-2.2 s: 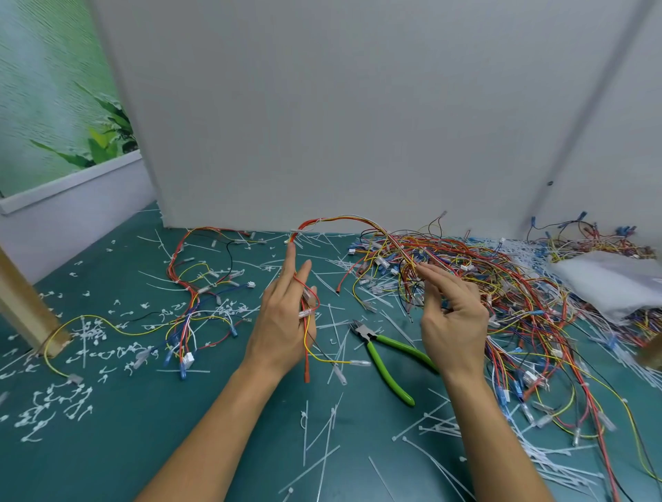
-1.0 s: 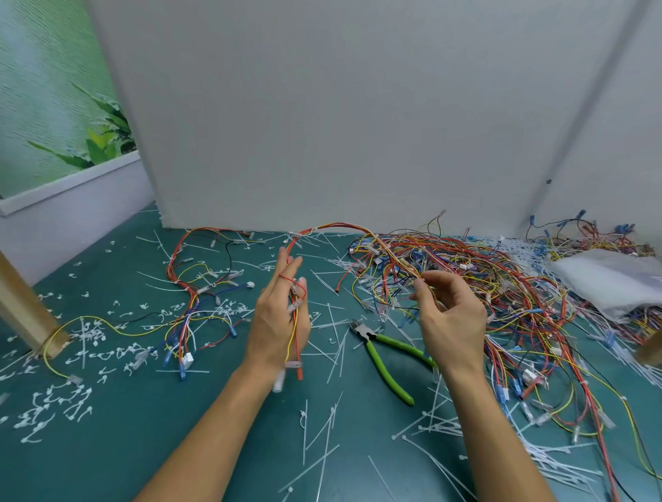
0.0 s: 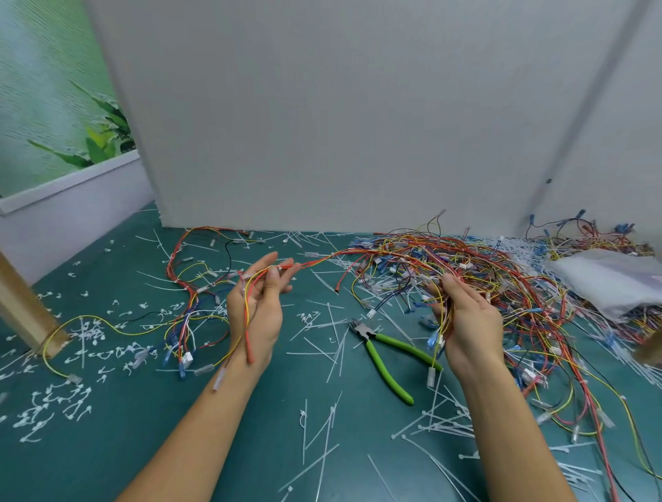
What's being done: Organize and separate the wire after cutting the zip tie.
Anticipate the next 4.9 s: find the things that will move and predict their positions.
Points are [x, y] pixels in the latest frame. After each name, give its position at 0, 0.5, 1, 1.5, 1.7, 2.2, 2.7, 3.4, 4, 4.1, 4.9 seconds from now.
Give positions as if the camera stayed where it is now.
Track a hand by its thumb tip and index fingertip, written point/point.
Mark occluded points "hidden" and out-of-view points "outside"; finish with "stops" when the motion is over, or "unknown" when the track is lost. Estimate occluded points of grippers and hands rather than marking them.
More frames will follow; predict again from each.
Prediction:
red and yellow wire harness: [367, 252] [369, 252] [369, 238] [372, 252] [374, 251] [378, 228] [375, 236] [377, 237] [374, 235] [364, 244] [356, 236]
left hand: [273, 268]/[276, 255] [282, 267]/[289, 261] [294, 269]/[299, 263] [309, 277]/[311, 264] [312, 278]/[317, 261] [288, 267]/[298, 259] [289, 264]/[303, 264] [308, 276]/[319, 263] [313, 284]/[314, 267] [311, 283]/[311, 268] [267, 271]/[270, 262]
right hand: [442, 278]/[442, 275] [442, 296]/[443, 284] [440, 292]/[450, 291] [436, 300]/[439, 286] [435, 297]/[435, 282] [440, 294]/[450, 294] [432, 294]/[432, 287] [425, 296]/[420, 290] [414, 286]/[409, 287] [407, 289]/[404, 285] [428, 287]/[424, 274]

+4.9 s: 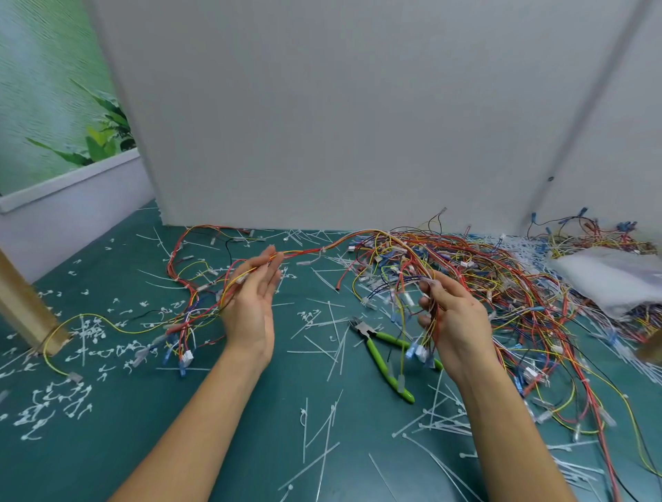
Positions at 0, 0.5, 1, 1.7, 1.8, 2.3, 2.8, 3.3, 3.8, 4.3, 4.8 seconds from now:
red and yellow wire harness: [357, 234] [357, 210] [359, 216] [366, 226] [365, 227] [367, 222] [367, 240] [366, 236] [358, 238] [346, 217] [344, 202]
left hand: [267, 269]/[270, 260] [270, 276]/[279, 271] [281, 272]/[294, 267] [313, 284]/[321, 278] [313, 284]/[320, 277] [302, 280]/[311, 268] [260, 265]/[267, 247] [257, 263]/[269, 255] [274, 262]/[283, 255] [288, 263]/[294, 250] [349, 296]/[361, 279]
right hand: [429, 285]/[425, 272] [413, 286]/[413, 264] [408, 280]/[408, 266] [416, 278]/[412, 271] [415, 279]/[413, 271] [431, 279]/[426, 269] [452, 289]/[454, 272] [445, 282]/[448, 268] [421, 283]/[406, 273] [377, 305]/[362, 283] [423, 170]/[391, 156]

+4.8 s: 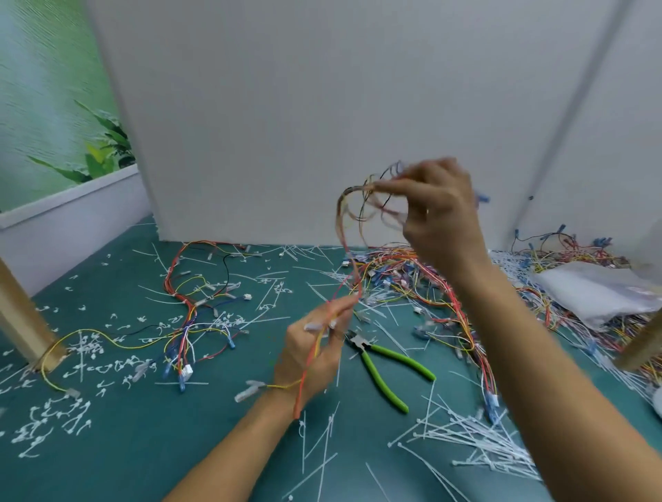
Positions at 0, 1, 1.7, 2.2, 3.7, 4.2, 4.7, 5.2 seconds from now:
red and yellow wire harness: [341, 223] [428, 362] [441, 295] stops
multicolored wire harness with white zip ties: [190, 307] [190, 307] [188, 274] [353, 273] [368, 258] [377, 247] [356, 259] [348, 264]
left hand: [345, 310]/[356, 293] [347, 328]/[333, 346] [193, 285]/[186, 287] [316, 295]/[325, 276] [295, 286]/[293, 264] [288, 283]/[290, 268] [306, 294]/[311, 296] [296, 287]/[304, 295]
right hand: [413, 194]/[384, 180] [403, 333]/[416, 342] [344, 342]/[361, 348] [347, 268]/[322, 250] [364, 238]/[354, 238] [371, 227]/[378, 224] [312, 264]/[322, 252] [308, 275]/[314, 272]

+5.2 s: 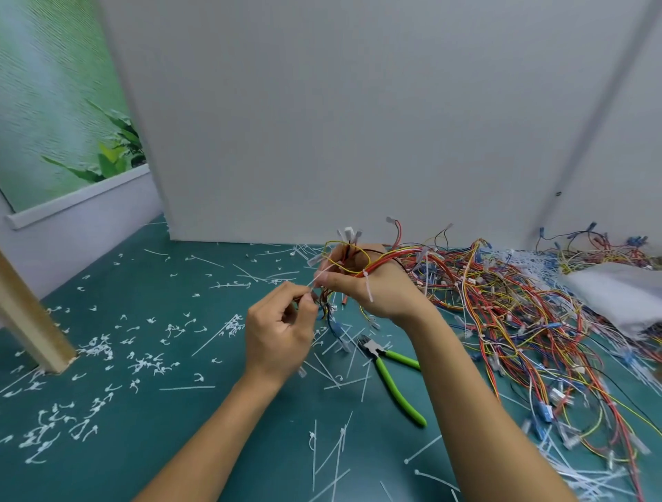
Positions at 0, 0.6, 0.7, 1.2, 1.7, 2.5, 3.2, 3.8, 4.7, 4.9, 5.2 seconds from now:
multicolored wire harness with white zip ties: [362, 267] [390, 250] [391, 251] [385, 263] [357, 275] [333, 274] [339, 283] [334, 294] [343, 279] [350, 278] [356, 287]
left hand: [306, 291]/[315, 299] [256, 274]/[261, 294] [271, 276]/[268, 301] [309, 298]/[317, 279] [350, 314]/[355, 309] [322, 296]/[323, 288] [324, 306]/[330, 300] [331, 301]/[331, 306] [320, 298]/[333, 306] [303, 285]/[319, 293] [306, 281]/[314, 290]
right hand: [319, 277]/[325, 275] [394, 221]/[389, 223] [393, 222]/[392, 224] [375, 232]/[374, 236] [343, 235]/[332, 250] [325, 311]/[333, 315] [330, 304]/[342, 325] [328, 306]/[337, 325] [343, 264]/[344, 264] [356, 255]/[355, 259] [351, 279]/[341, 264]

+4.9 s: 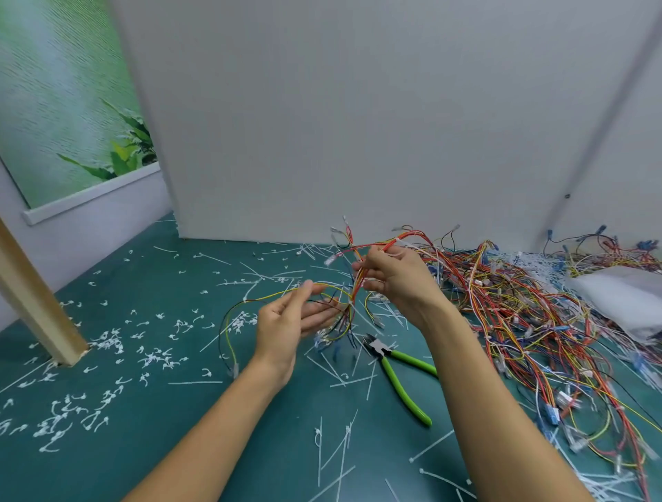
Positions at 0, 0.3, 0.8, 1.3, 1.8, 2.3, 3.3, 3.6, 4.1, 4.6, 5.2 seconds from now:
multicolored wire harness with white zip ties: [358, 277] [364, 286] [352, 290] [351, 291] [349, 291] [346, 293] [318, 311] [318, 311] [324, 317] [320, 319] [330, 326]
left hand: [311, 283]/[326, 292] [314, 280]/[321, 288] [322, 285]/[315, 311] [319, 283]/[322, 296] [319, 283]/[322, 298] [314, 285]/[315, 301] [328, 284]/[334, 296] [327, 286]/[329, 305] [330, 299]/[328, 311] [331, 288]/[332, 305] [341, 305]/[338, 321]
right hand: [364, 255]/[362, 258] [358, 279]/[349, 263] [325, 274]/[328, 287] [329, 266]/[332, 291] [322, 275]/[325, 280] [320, 272]/[321, 281] [334, 302]/[342, 310] [335, 289]/[345, 306] [339, 277]/[351, 303] [341, 300]/[355, 314] [356, 313]/[357, 325]

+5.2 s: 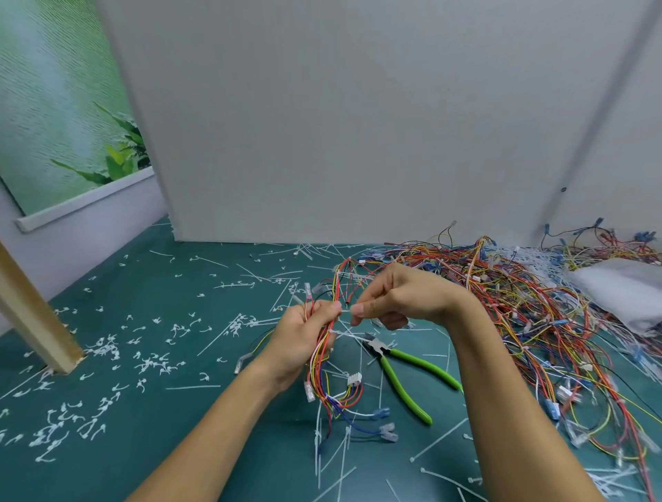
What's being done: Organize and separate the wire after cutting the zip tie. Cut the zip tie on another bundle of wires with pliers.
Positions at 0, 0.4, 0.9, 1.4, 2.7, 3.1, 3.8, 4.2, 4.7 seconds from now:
multicolored wire harness with white zip ties: [328, 326] [335, 330] [342, 334] [345, 337] [352, 345] [324, 312] [290, 310] [314, 307] [333, 300]
green-handled cutting pliers: [401, 367] [401, 367] [401, 367] [401, 367] [401, 367] [401, 367] [401, 367] [403, 369] [419, 294]
left hand: [339, 305]/[337, 320] [347, 326]/[328, 347] [355, 335]/[340, 356] [358, 338]/[344, 357] [354, 358]/[341, 373] [333, 317]/[325, 337] [277, 264]/[297, 275] [301, 284]/[312, 279] [311, 283]/[310, 274]
right hand: [354, 312]/[355, 324] [372, 280]/[372, 290] [362, 293]/[362, 301] [363, 290]/[369, 299] [407, 267]/[400, 276] [409, 252]/[405, 260] [378, 367]/[394, 346] [378, 367]/[392, 347] [408, 268]/[398, 277]

